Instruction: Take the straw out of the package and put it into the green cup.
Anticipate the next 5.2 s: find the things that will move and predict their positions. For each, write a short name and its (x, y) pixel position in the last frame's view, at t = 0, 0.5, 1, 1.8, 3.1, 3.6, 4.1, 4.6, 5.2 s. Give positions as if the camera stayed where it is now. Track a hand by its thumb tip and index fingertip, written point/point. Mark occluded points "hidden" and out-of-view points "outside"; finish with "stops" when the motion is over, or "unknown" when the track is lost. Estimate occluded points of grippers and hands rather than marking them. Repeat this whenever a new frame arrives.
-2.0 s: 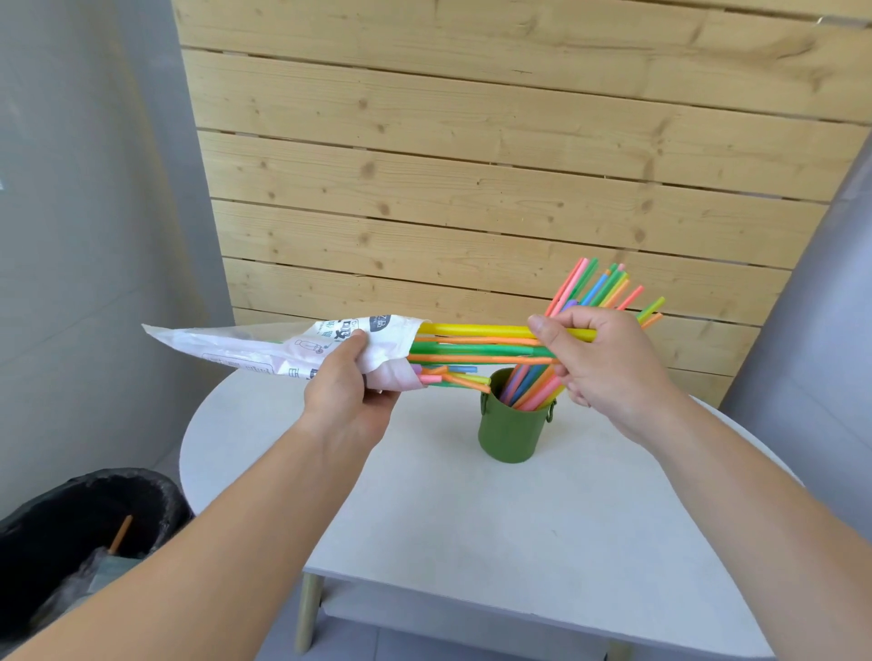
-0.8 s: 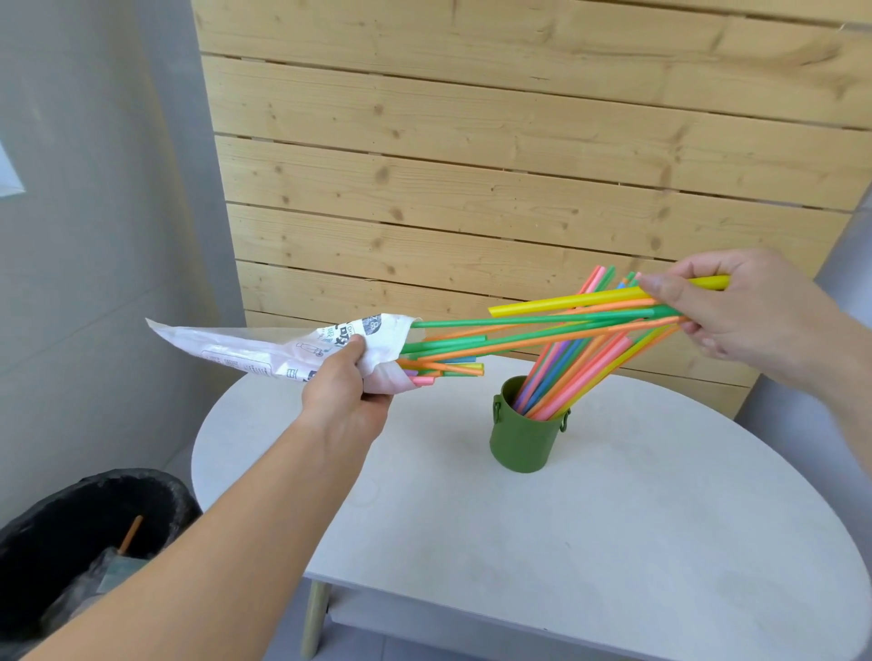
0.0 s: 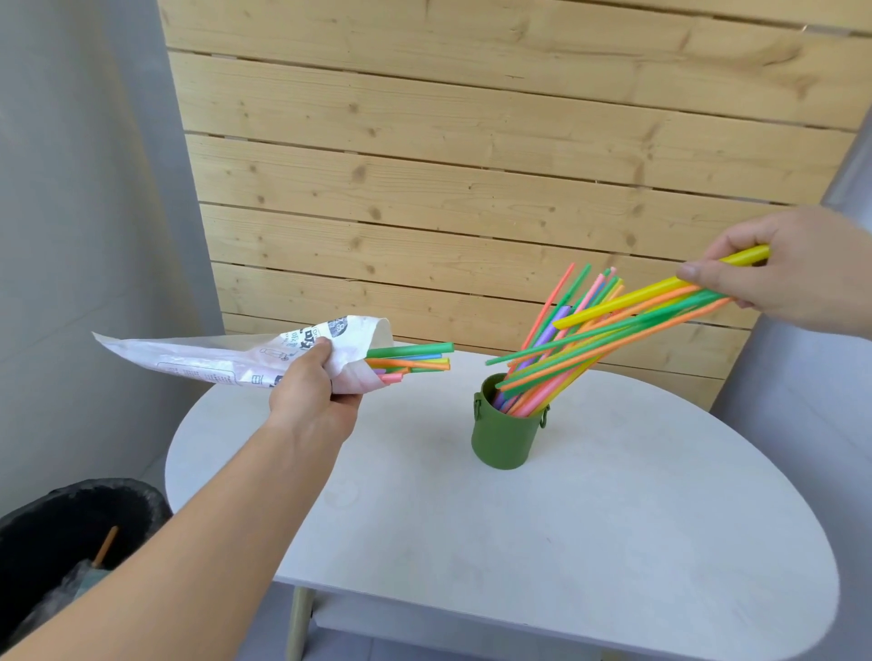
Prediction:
white plastic straw package: (266, 356) (267, 352) (270, 350) (274, 350) (286, 337) (263, 343) (262, 352) (277, 350) (282, 345)
bunch of yellow, green and orange straws: (620, 319) (598, 336) (565, 346) (537, 349) hidden hidden hidden hidden hidden
bunch of green, blue, yellow and orange straws: (395, 358) (400, 360) (402, 360) (404, 358) (433, 354) (480, 335) (606, 319) (614, 358) (563, 357)
left hand: (341, 339)/(339, 346) (346, 336)/(349, 344) (348, 337)/(351, 345) (349, 338)/(356, 344) (370, 328)/(373, 341) (345, 331)/(350, 340) (345, 340)/(342, 347) (361, 339)/(359, 346) (361, 335)/(362, 344)
right hand: (689, 256)/(692, 273) (635, 286)/(662, 297) (571, 317)/(585, 318) (538, 302)/(558, 278) (463, 324)/(468, 352) (541, 293)/(552, 319) (680, 249)/(679, 279) (641, 307)/(673, 328) (571, 311)/(598, 297)

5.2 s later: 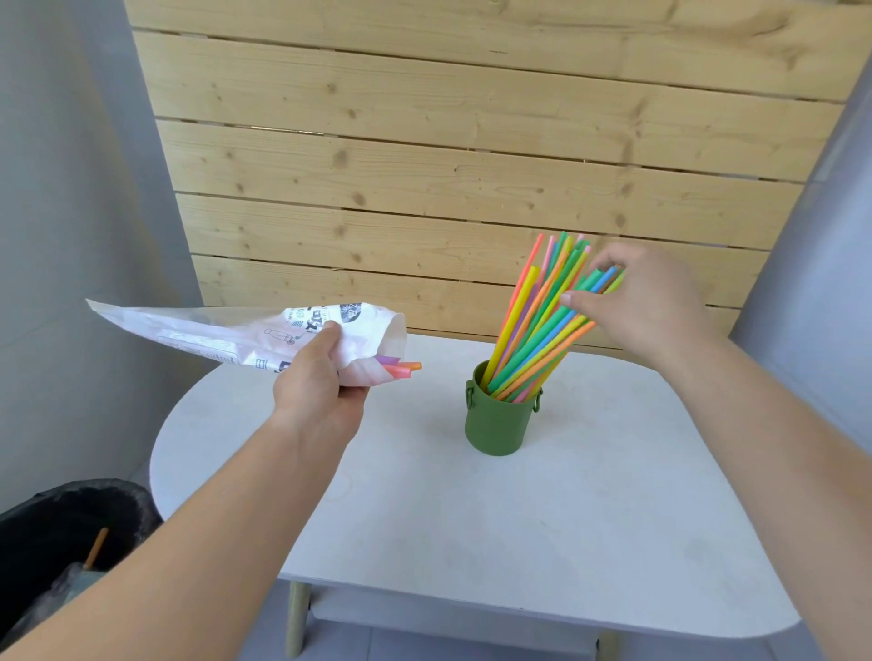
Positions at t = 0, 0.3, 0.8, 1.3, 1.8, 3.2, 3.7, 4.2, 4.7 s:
white plastic straw package: (264, 337) (267, 335) (269, 333) (287, 306) (281, 248) (291, 303) (284, 310) (259, 328) (252, 331)
bunch of pink, purple and orange straws: (391, 365) (394, 367) (394, 364) (427, 355) (358, 307) (440, 358) (440, 352) (506, 302) (596, 294)
left hand: (346, 324)/(348, 333) (351, 325)/(352, 336) (346, 319)/(350, 330) (367, 294)/(390, 311) (384, 276)/(384, 270) (359, 297)/(377, 300) (350, 295)/(367, 299) (327, 306)/(344, 311) (333, 310)/(339, 313)
right hand: (560, 292)/(587, 278) (556, 288)/(576, 280) (555, 263)/(596, 224) (458, 333)/(451, 362) (461, 348)/(441, 372) (465, 334)/(460, 348) (472, 324)/(470, 348) (576, 250)/(573, 279) (674, 223)/(668, 236)

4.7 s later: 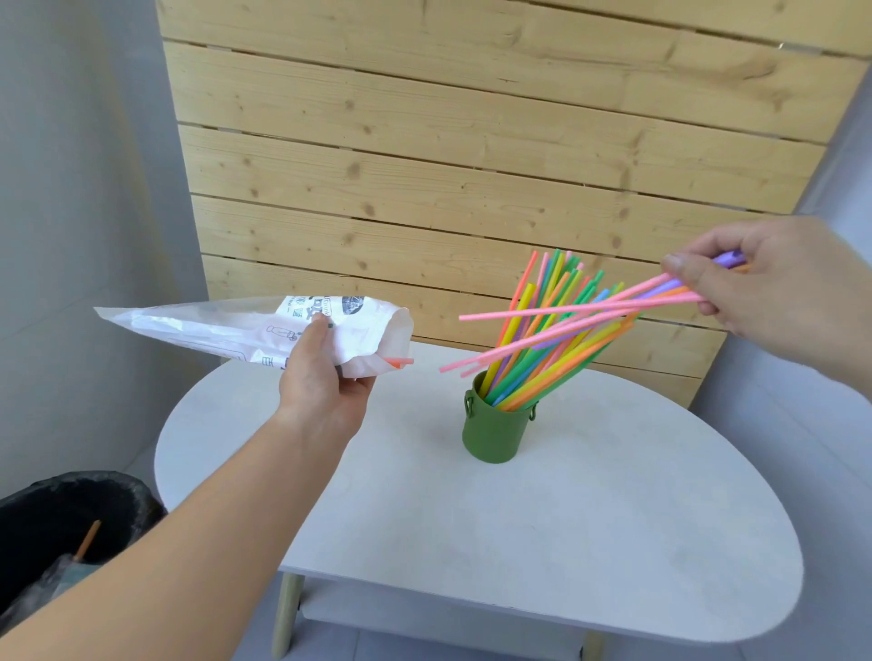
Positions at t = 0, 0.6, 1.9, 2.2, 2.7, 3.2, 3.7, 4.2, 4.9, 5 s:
white plastic straw package: (266, 331) (274, 327) (280, 326) (280, 326) (283, 328) (283, 327) (286, 308) (316, 262) (361, 212) (359, 217)
bunch of pink, purple and orange straws: (593, 311) (601, 314) (565, 329) (558, 343) (541, 352) (535, 354) hidden hidden hidden hidden
bunch of pink and red straws: (395, 363) (402, 363) (406, 366) (405, 366) (407, 368) (404, 367) (408, 355) (316, 265) (374, 238) (369, 246)
left hand: (343, 314)/(349, 318) (347, 312)/(354, 314) (352, 312)/(359, 312) (352, 313)/(359, 313) (353, 315)/(361, 316) (353, 313)/(359, 315) (349, 291)/(366, 294) (414, 306)/(423, 299) (391, 274)/(447, 277) (406, 273)/(447, 276)
right hand: (665, 250)/(659, 261) (636, 255)/(658, 277) (596, 260)/(625, 278) (575, 282)/(603, 297) (547, 291)/(585, 291) (540, 268)/(556, 249) (534, 205)/(532, 253) (476, 332)/(430, 338) (472, 355)/(434, 360) (473, 354)/(435, 359)

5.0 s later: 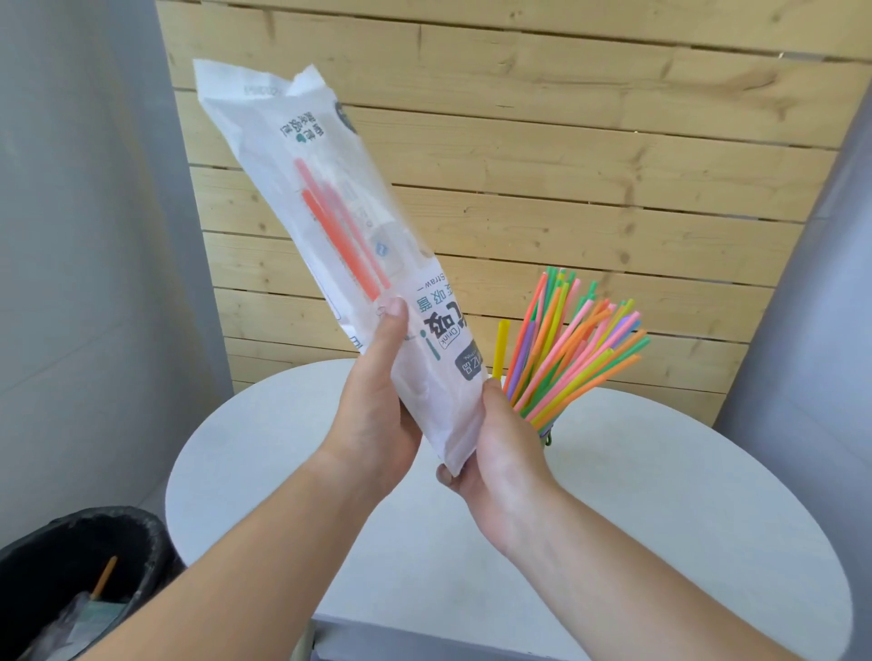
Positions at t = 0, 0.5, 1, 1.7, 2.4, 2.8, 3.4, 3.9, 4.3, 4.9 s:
white plastic straw package: (357, 252) (280, 250) (295, 253) (333, 261) (324, 246) (262, 287) (260, 327) (271, 338) (286, 337) (288, 335)
bunch of pink and red straws: (368, 279) (316, 292) (320, 295) (356, 313) (398, 335) (421, 388) (482, 341) (632, 312) (571, 351) (538, 371)
left hand: (405, 305)/(448, 305) (391, 317)/(390, 294) (399, 325)/(405, 295) (426, 328)/(433, 304) (419, 333)/(420, 304) (348, 307)/(357, 293) (323, 311)/(322, 301) (338, 323)/(337, 312) (355, 326)/(357, 317) (355, 324)/(357, 315)
right hand: (478, 381)/(440, 388) (463, 373)/(442, 397) (459, 383)/(440, 395) (467, 370)/(432, 400) (472, 381)/(429, 410) (451, 402)/(450, 402) (545, 332)/(548, 330) (686, 282)/(684, 262) (603, 301)/(607, 306) (553, 307)/(555, 327)

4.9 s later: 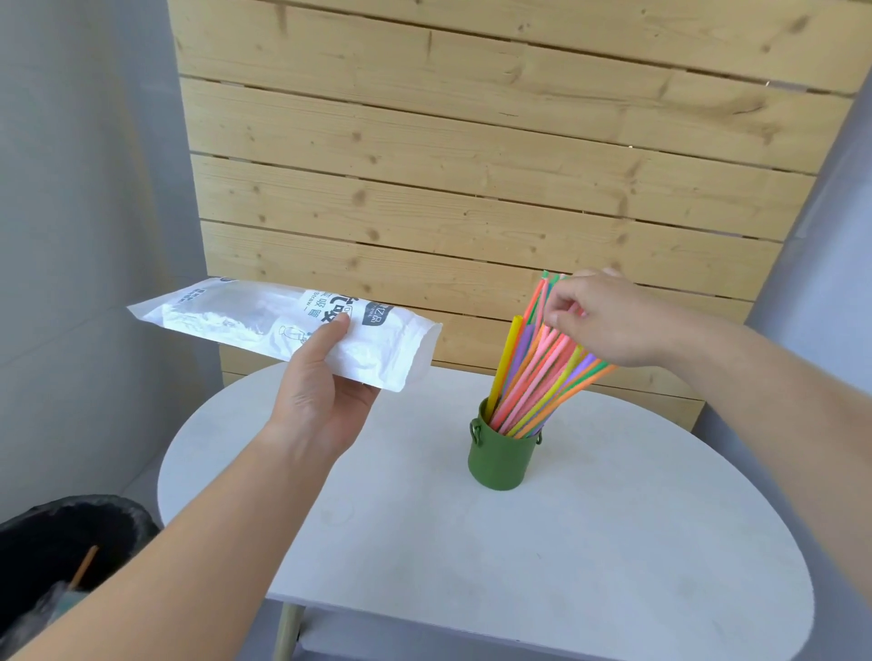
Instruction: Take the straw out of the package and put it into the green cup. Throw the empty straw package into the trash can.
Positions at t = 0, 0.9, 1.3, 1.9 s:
white plastic straw package: (293, 327) (302, 322) (333, 315) (105, 468)
left hand: (359, 320)/(362, 310) (368, 319)/(372, 305) (390, 346)/(403, 329) (56, 460)/(77, 456)
right hand: (551, 311)/(552, 330) (524, 269)/(518, 280) (459, 351)/(435, 381) (246, 477)/(214, 488)

